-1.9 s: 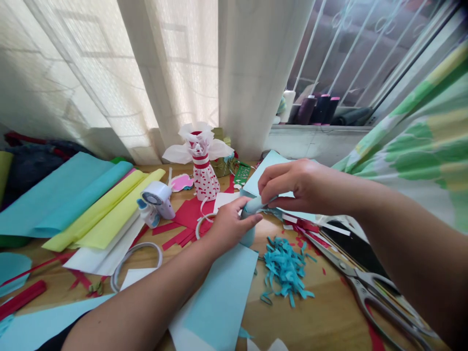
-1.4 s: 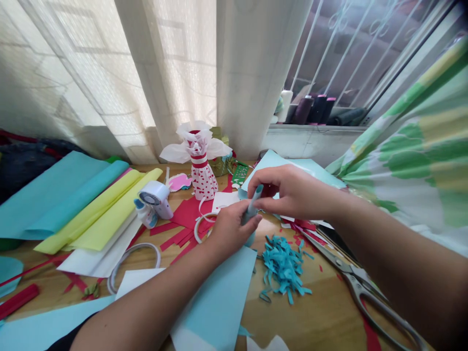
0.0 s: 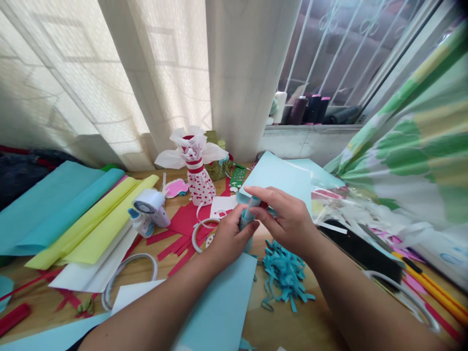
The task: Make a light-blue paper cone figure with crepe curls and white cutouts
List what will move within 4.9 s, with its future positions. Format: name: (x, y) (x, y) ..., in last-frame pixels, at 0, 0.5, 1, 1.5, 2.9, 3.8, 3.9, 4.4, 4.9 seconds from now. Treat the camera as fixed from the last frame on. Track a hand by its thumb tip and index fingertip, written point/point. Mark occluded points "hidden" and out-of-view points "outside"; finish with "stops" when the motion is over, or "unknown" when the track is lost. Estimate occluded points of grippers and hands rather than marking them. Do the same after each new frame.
short flattened light-blue paper roll: (248, 202) (248, 203) (249, 204) (248, 204) (280, 185) (320, 253) (322, 255) (327, 267) (327, 267)
light-blue paper sheet / tube: (219, 305) (219, 305) (219, 305) (219, 305) (219, 305) (228, 310) (228, 310) (252, 344) (258, 300)
left hand: (258, 221)/(256, 216) (260, 223)/(255, 217) (259, 222)/(256, 216) (260, 222)/(256, 210) (264, 231)/(255, 208) (226, 299)/(219, 270) (226, 295)/(221, 266) (230, 310)/(221, 289) (263, 345)/(261, 312)
right hand: (255, 208)/(243, 191) (258, 209)/(243, 196) (256, 210)/(244, 196) (260, 210)/(245, 191) (281, 187)/(281, 188) (309, 257)/(308, 231) (297, 278)/(291, 256) outside outside

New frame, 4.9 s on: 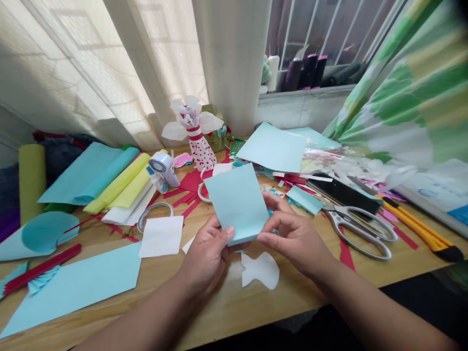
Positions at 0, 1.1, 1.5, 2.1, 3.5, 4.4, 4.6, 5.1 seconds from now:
light-blue paper sheet / tube: (238, 204) (234, 219) (235, 220) (242, 227) (246, 236) (245, 239) (246, 242) (250, 249)
left hand: (239, 224)/(242, 215) (242, 237)/(244, 227) (249, 242)/(254, 248) (251, 244)/(248, 268) (254, 244)/(254, 282) (249, 241)/(249, 256) (247, 237)/(250, 256) (254, 245)/(256, 262)
right hand: (256, 238)/(263, 241) (257, 248)/(252, 238) (255, 242)/(255, 238) (255, 251)/(253, 245) (257, 255)/(251, 241) (254, 246)/(250, 243) (253, 258)/(249, 247) (255, 244)/(254, 242)

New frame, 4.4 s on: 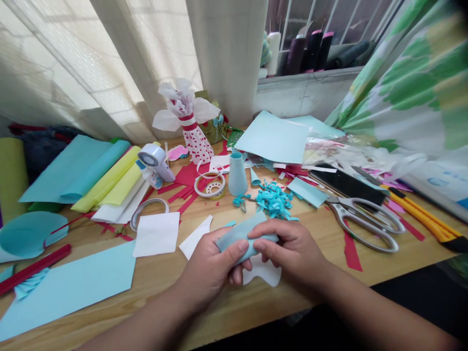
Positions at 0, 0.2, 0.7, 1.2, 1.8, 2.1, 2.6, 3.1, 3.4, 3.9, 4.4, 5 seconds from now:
light-blue paper sheet / tube: (246, 238) (246, 241) (252, 249) (254, 258) (250, 244) (232, 233) (246, 250) (253, 267) (256, 273) (256, 269) (262, 287) (259, 285)
large silver scissors: (351, 212) (351, 212) (351, 212) (351, 212) (344, 207) (344, 211) (410, 307) outside outside outside outside outside
left hand: (250, 240)/(250, 254) (247, 236)/(251, 255) (255, 244)/(258, 261) (259, 251)/(262, 262) (255, 244)/(264, 257) (239, 227)/(247, 235) (251, 247)/(258, 261) (260, 264)/(265, 277) (265, 270)/(260, 289) (266, 265)/(256, 287) (271, 292)/(263, 319) (271, 298)/(268, 310)
right hand: (255, 245)/(251, 242) (255, 259)/(250, 246) (257, 243)/(255, 240) (257, 244)/(253, 246) (337, 215)/(331, 207) (360, 225)/(353, 205) outside/(377, 266) outside/(306, 317) outside/(298, 319) outside/(299, 315) outside/(357, 309) outside/(327, 324)

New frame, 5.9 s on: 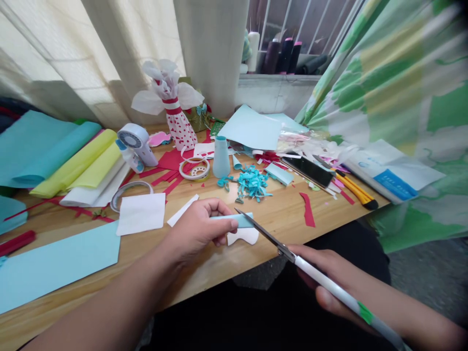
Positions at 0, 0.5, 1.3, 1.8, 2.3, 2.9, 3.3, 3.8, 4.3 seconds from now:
light-blue paper sheet / tube: (234, 220) (234, 222) (235, 226) (235, 225) (230, 209) (233, 219) (232, 220) (234, 221) (226, 234)
large silver scissors: (300, 262) (295, 267) (293, 265) (293, 266) (288, 267) (292, 265) (296, 268) (296, 268) (290, 292)
left hand: (241, 223)/(232, 223) (240, 224)/(233, 225) (241, 228)/(234, 229) (242, 224)/(233, 223) (234, 205)/(225, 204) (239, 215)/(232, 214) (238, 215)/(231, 214) (234, 207)/(231, 212) (224, 200)/(225, 215)
right hand: (312, 296)/(279, 252) (323, 321)/(274, 262) (316, 319)/(271, 255) (313, 322)/(272, 266) (321, 327)/(266, 257) (317, 306)/(271, 259) (330, 304)/(282, 273) (322, 301)/(276, 273) (334, 337)/(268, 288)

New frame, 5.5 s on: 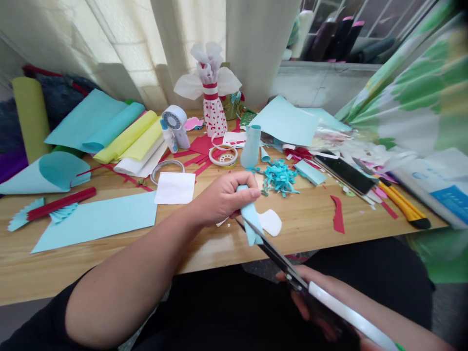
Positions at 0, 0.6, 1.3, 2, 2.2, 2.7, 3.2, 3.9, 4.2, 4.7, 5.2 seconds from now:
light-blue paper sheet / tube: (249, 214) (251, 197) (250, 194) (252, 197) (253, 199) (251, 199) (251, 197) (247, 192) (263, 206) (242, 184) (251, 176)
large silver scissors: (307, 291) (309, 282) (311, 272) (318, 264) (316, 260) (308, 258) (306, 259) (337, 248) (365, 203) (349, 196) (354, 188)
left hand: (264, 192)/(251, 200) (250, 174)/(243, 184) (248, 173)/(241, 183) (249, 178)/(243, 186) (250, 181)/(245, 189) (247, 180)/(243, 189) (246, 177)/(241, 187) (238, 169)/(235, 180) (255, 182)/(248, 191) (241, 166)/(235, 178) (249, 170)/(235, 175)

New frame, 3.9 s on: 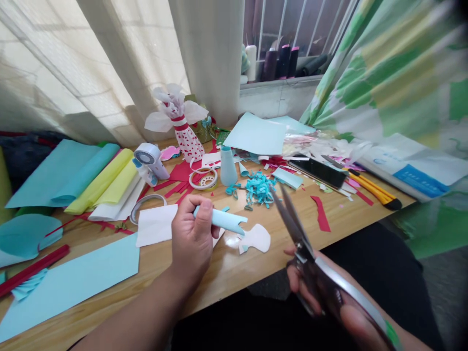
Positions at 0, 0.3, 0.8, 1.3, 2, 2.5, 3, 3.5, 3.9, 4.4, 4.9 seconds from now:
light-blue paper sheet / tube: (222, 219) (238, 231) (219, 211) (227, 200) (224, 192) (229, 123) (227, 136) (223, 140) stops
large silver scissors: (311, 261) (308, 222) (326, 195) (328, 187) (335, 178) hidden hidden hidden hidden hidden hidden
left hand: (208, 199)/(209, 209) (225, 210)/(223, 218) (214, 193)/(211, 205) (223, 195)/(213, 201) (222, 195)/(214, 201) (232, 160)/(222, 146) (233, 156)/(232, 151) (232, 158)/(232, 151) (233, 158)/(233, 151) (235, 153)/(235, 146) (234, 148)/(235, 148)
right hand: (348, 318)/(287, 250) (278, 239)/(276, 205) (332, 203)/(326, 188) (330, 196)/(321, 180) (221, 192)/(224, 182) (229, 115)/(232, 115) (226, 130)/(227, 131) (222, 136)/(221, 137) (221, 141)/(213, 130) (227, 136)/(218, 130) (227, 144)/(219, 137)

